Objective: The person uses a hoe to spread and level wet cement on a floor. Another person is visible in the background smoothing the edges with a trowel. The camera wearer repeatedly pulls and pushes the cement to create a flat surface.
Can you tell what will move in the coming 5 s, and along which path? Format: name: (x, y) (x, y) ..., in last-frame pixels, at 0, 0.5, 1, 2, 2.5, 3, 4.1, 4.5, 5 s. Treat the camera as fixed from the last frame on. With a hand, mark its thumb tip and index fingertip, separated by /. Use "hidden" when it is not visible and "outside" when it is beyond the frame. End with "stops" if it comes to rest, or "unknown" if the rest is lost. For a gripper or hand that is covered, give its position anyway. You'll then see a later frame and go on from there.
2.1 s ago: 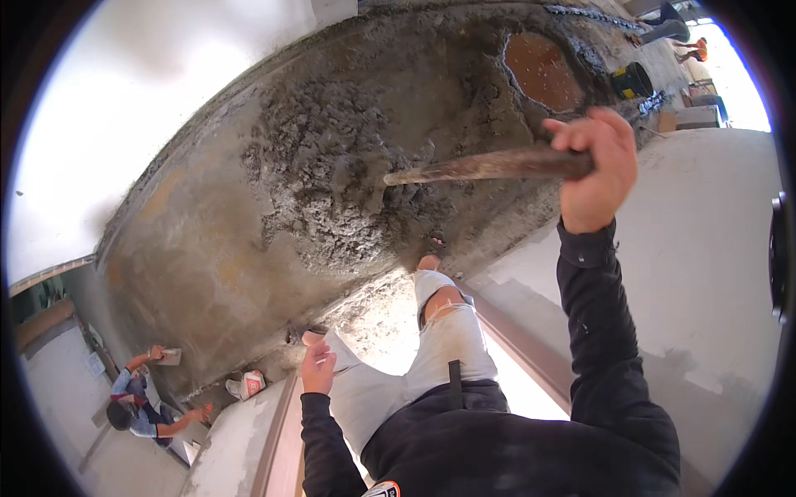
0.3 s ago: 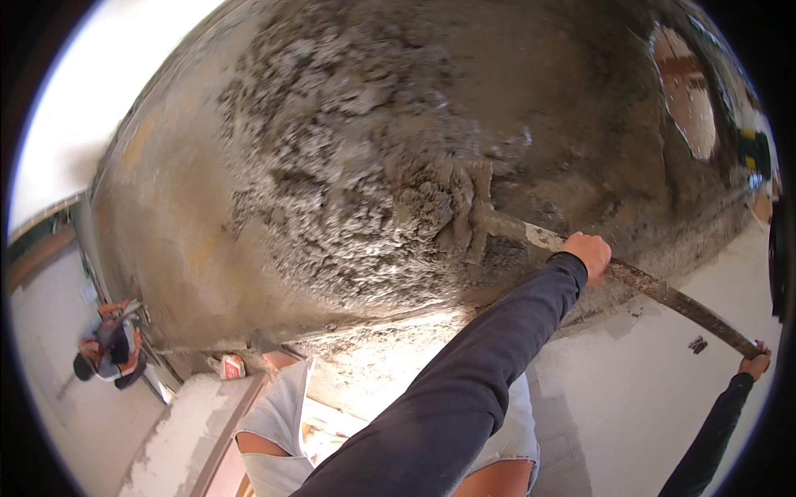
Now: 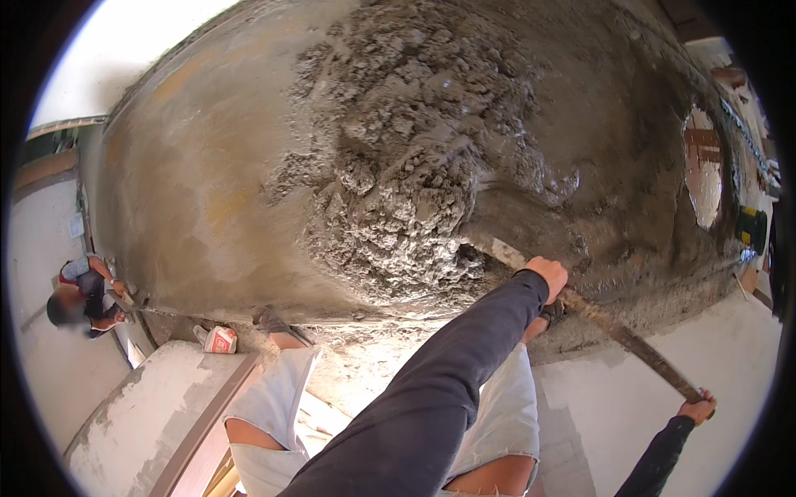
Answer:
long wooden-handled shovel: (566, 294) (465, 313) (349, 294) (377, 273) (384, 284) (410, 297) (645, 310) (615, 283) (616, 312)
left hand: (552, 289)/(553, 286) (443, 307)/(443, 302) (322, 286)/(320, 279) (396, 312)/(399, 303) (414, 324)/(414, 312) (388, 298)/(391, 290) (635, 308)/(639, 300) (642, 297)/(646, 291) (603, 309)/(609, 303)
right hand: (711, 400)/(708, 399) (630, 406)/(623, 408) (520, 365)/(533, 361) (564, 406)/(580, 403) (586, 396)/(599, 389) (589, 369)/(604, 368) unknown

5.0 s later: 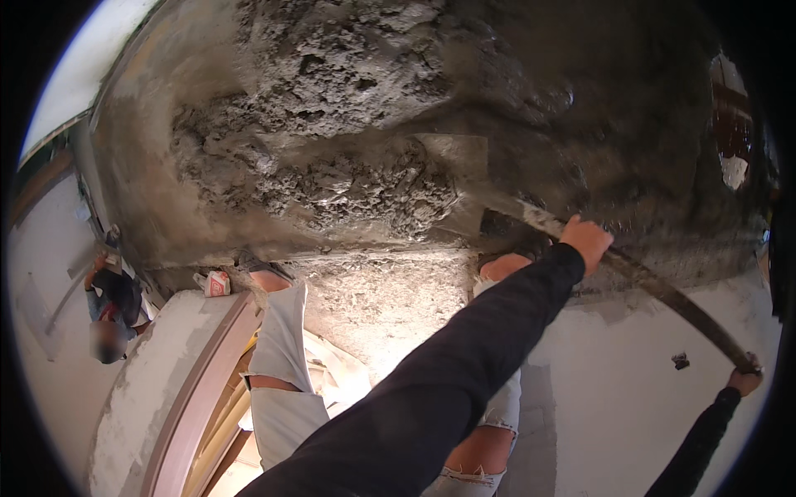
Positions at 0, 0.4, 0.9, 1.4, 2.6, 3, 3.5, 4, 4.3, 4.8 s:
long wooden-handled shovel: (612, 257) (481, 222) (304, 232) (312, 232) (206, 264) (253, 245) (372, 265) (566, 274) (567, 258) (577, 239)
left hand: (590, 254)/(599, 247) (453, 226)/(464, 216) (293, 213)/(282, 198) (315, 220)/(323, 233) (199, 243)/(205, 252) (273, 240)/(272, 248) (378, 263)/(381, 275) (602, 281)/(601, 294) (589, 260)/(591, 273) (603, 237)/(605, 247)
right hand: (751, 368)/(750, 359) (697, 359)/(691, 359) (567, 449)/(563, 436) (493, 431)/(511, 431) (355, 368)/(367, 370) (458, 416)/(467, 419) (591, 440)/(609, 421) unknown

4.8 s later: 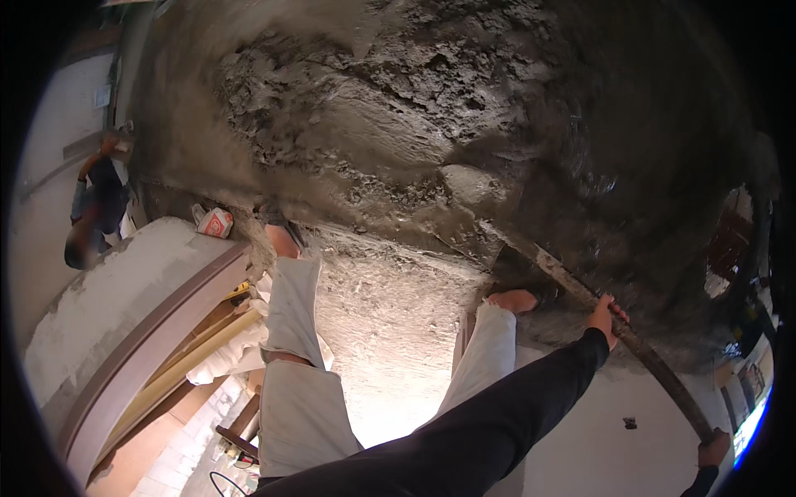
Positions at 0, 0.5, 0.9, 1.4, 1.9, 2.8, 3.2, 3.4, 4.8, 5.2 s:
long wooden-handled shovel: (585, 296) (535, 284) (444, 247) (323, 201) (275, 188) (209, 174) (252, 170) (273, 165) (628, 288) (550, 240)
left hand: (612, 297)/(611, 305) (558, 279)/(557, 286) (468, 242)/(466, 250) (345, 190)/(345, 199) (283, 160)/(284, 168) (216, 154)/(212, 159) (273, 176)/(266, 180) (296, 175)/(286, 177) (632, 257)/(632, 263) (533, 177)/(531, 183)
right hand: (708, 449)/(716, 437) (669, 435)/(676, 428) (606, 431)/(616, 429) (459, 414)/(481, 418) (327, 338)/(353, 348) (268, 283)/(276, 298) (355, 350)/(364, 368) (375, 353)/(385, 370) (676, 455)/(686, 448) (613, 432)/(621, 432)

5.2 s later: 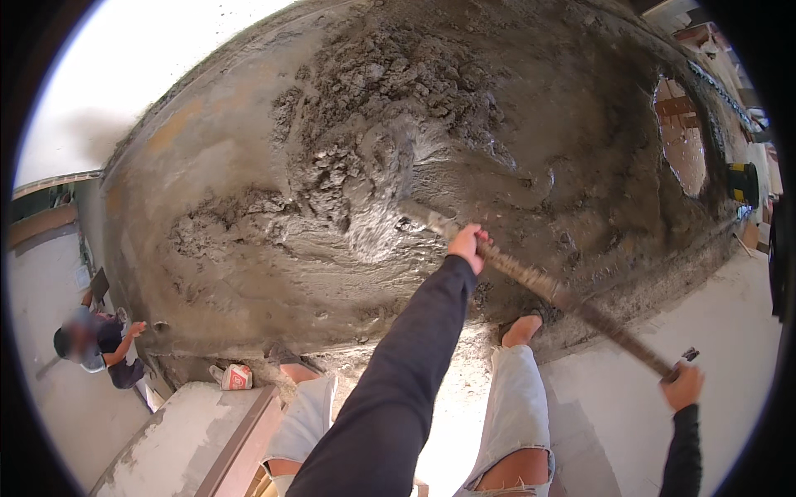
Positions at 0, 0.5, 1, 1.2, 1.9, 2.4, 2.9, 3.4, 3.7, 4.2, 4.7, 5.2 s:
long wooden-handled shovel: (516, 270) (380, 315) (354, 296) (447, 270) (524, 204) (373, 253) (353, 341) (552, 290) (611, 297) (427, 278) (331, 313) (263, 338)
left hand: (475, 225)/(476, 231) (338, 275)/(336, 283) (324, 261)/(319, 268) (429, 238)/(430, 244) (509, 180)/(511, 186) (326, 205)/(329, 213) (314, 300)/(320, 308) (528, 258)/(530, 269) (595, 270)/(599, 279) (403, 243)/(405, 253) (305, 274)/(307, 281) (245, 293)/(235, 304)
right hand: (667, 382)/(675, 376) (538, 411)/(548, 401) (560, 397)/(572, 388) (633, 389)/(641, 381) (696, 353)/(704, 341) (606, 380)/(611, 372) (573, 454)/(583, 441) (717, 405)/(726, 392) (742, 398)/(749, 387) (636, 400)/(651, 389) (493, 429)/(510, 423) (422, 455)/(426, 457)

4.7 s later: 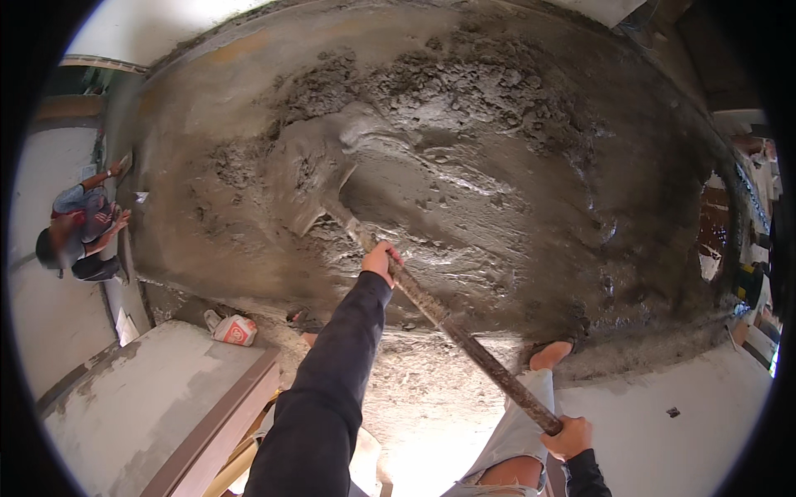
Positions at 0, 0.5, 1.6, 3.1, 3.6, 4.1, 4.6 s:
long wooden-handled shovel: (417, 292) (336, 301) (467, 335) (576, 347) (421, 299) (313, 301) (356, 327)
left hand: (386, 243)/(388, 251) (311, 243)/(290, 251) (459, 305)/(458, 310) (591, 341)/(592, 348) (402, 268)/(403, 274) (293, 272)/(287, 279) (341, 305)/(343, 309)
right hand: (546, 433)/(558, 430) (495, 451)/(496, 454) (583, 471)/(593, 472) (691, 458)/(699, 453) (565, 421)/(577, 417) (463, 399)/(477, 389) (541, 427)/(552, 415)

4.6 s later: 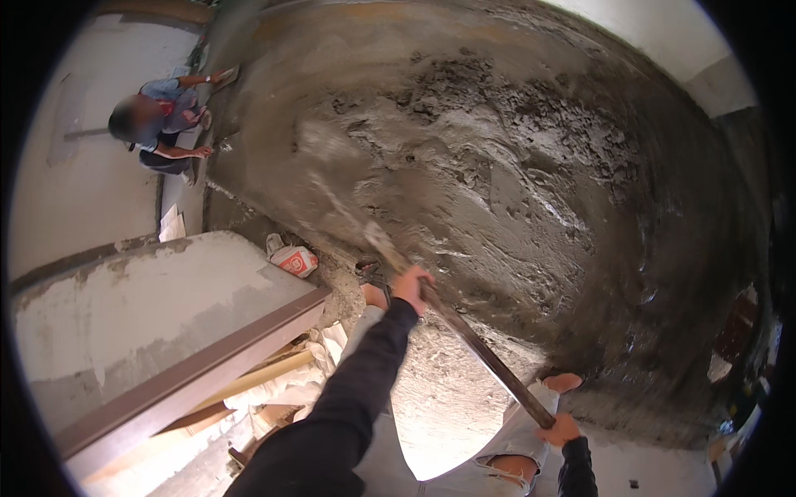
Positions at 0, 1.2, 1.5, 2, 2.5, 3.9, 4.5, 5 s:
long wooden-handled shovel: (429, 293) (431, 276) (416, 262) (377, 265) (317, 219) (358, 295) (395, 371) (466, 423)
left hand: (424, 271)/(424, 275) (436, 252)/(436, 265) (417, 240)/(416, 251) (381, 241)/(380, 250) (320, 187)/(304, 192) (385, 305)/(379, 311) (409, 358)/(403, 362) (479, 394)/(465, 391)
right hand: (539, 432)/(550, 427) (495, 431)/(511, 432) (480, 419)/(496, 423) (425, 412)/(436, 414) (374, 346)/(386, 354) (372, 485)/(354, 495) outside outside

